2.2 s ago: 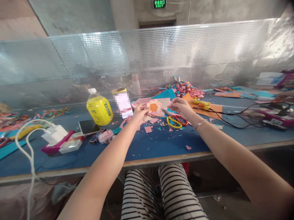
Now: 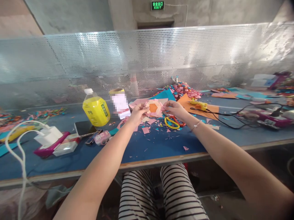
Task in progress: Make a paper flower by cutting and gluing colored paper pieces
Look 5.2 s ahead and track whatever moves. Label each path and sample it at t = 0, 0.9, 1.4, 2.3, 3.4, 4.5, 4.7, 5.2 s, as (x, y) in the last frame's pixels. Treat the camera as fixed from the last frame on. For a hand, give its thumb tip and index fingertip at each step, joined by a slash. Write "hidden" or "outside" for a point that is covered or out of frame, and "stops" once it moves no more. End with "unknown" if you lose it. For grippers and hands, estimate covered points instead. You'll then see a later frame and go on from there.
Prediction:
left hand: (151, 109)/(149, 106) (153, 110)/(148, 108) (153, 110)/(148, 108) (147, 110)/(150, 111) stops
right hand: (162, 108)/(165, 107) (162, 109)/(163, 107) (161, 112)/(160, 107) (167, 110)/(162, 109) (166, 110)/(162, 111) (166, 112)/(161, 112) (166, 113)/(161, 113) (165, 111)/(164, 111)

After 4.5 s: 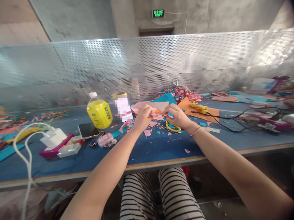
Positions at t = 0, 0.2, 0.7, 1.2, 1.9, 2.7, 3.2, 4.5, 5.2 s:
pink paper flower with orange center: (157, 112) (157, 113) (158, 114) (156, 112) (156, 113) (153, 112) (152, 127) stops
scissors with yellow and red handles: (173, 126) (173, 126) (173, 126) (173, 126) (173, 126) (173, 126) (173, 126) (176, 125) (178, 121)
long blue paper strip: (119, 133) (119, 133) (119, 133) (119, 133) (119, 133) (119, 133) (119, 133) (141, 113) (135, 113)
left hand: (150, 114)/(152, 115) (150, 114)/(152, 115) (152, 114)/(153, 114) (152, 112)/(149, 109) (154, 112)/(151, 107) (149, 115)/(149, 110) (143, 120)/(144, 119) (140, 111)/(141, 110) (126, 102)/(129, 100)
right hand: (167, 115)/(163, 115) (167, 116)/(163, 116) (167, 114)/(165, 114) (162, 114)/(163, 109) (163, 113)/(164, 112) (169, 114)/(167, 113) (166, 119)/(164, 119) (174, 120)/(176, 117) (175, 117)/(179, 115)

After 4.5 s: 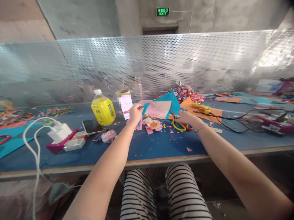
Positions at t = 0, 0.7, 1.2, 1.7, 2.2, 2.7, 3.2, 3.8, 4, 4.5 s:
scissors with yellow and red handles: (178, 123) (180, 119) (178, 101) (179, 99) (180, 100) (179, 108) (180, 108) (173, 111) (171, 113) (176, 103)
long blue paper strip: (144, 110) (138, 110) (143, 103) (137, 106) (152, 125) (143, 125) (148, 127) (156, 129) (154, 133) (159, 128)
left hand: (143, 109)/(144, 108) (130, 100)/(132, 98) (137, 101)/(141, 99) (132, 97)/(132, 100) (156, 111)/(156, 111) (149, 120)/(149, 120) unknown
right hand: (176, 119)/(178, 117) (177, 116)/(181, 114) (174, 106)/(177, 98) (174, 103)/(173, 100) (174, 102)/(172, 101) (175, 113)/(177, 105) (173, 114)/(175, 105) (169, 120)/(164, 110) (168, 121)/(163, 111) (172, 113)/(170, 103)

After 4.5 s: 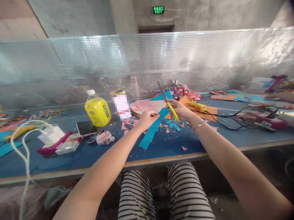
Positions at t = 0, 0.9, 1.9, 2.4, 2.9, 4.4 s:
scissors with yellow and red handles: (168, 103) (166, 106) (177, 100) (183, 97) (183, 100) hidden
long blue paper strip: (153, 128) (151, 133) (146, 120) (149, 123) (149, 123) (148, 143)
left hand: (160, 115)/(161, 117) (162, 120)/(162, 120) (144, 106)/(145, 107) (149, 108)/(149, 110) (149, 108)/(149, 110) (174, 110)/(171, 111)

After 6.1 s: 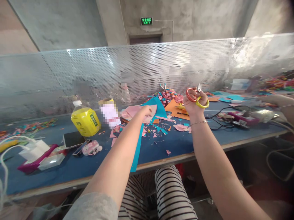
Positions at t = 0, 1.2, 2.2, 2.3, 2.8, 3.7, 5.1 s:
scissors with yellow and red handles: (198, 95) (177, 102) (165, 105) (168, 104) (162, 106) (160, 107) (153, 120)
long blue paper strip: (138, 145) (134, 144) (149, 122) (152, 120) (151, 120) (150, 122) (112, 104)
left hand: (156, 113)/(156, 110) (138, 140)/(134, 139) (149, 123)/(146, 127) stops
right hand: (200, 89)/(195, 87) (169, 101)/(176, 98) (155, 109)/(160, 107) (157, 107)/(162, 105) (154, 111)/(157, 107) (152, 113)/(155, 109) (147, 126)/(150, 121)

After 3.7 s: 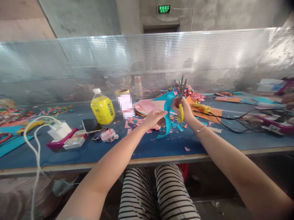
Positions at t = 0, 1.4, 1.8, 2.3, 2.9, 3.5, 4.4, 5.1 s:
scissors with yellow and red handles: (180, 101) (169, 114) stops
long blue paper strip: (168, 116) (130, 94) (130, 94) (134, 95) (134, 94) (134, 94) (134, 94) (138, 94)
right hand: (170, 106)/(174, 103) (164, 119)/(166, 114) (163, 120)/(165, 115) (161, 121)/(164, 117) (162, 118)/(165, 118) (162, 118)/(165, 118) (163, 117)/(164, 118) (162, 117)/(169, 120)

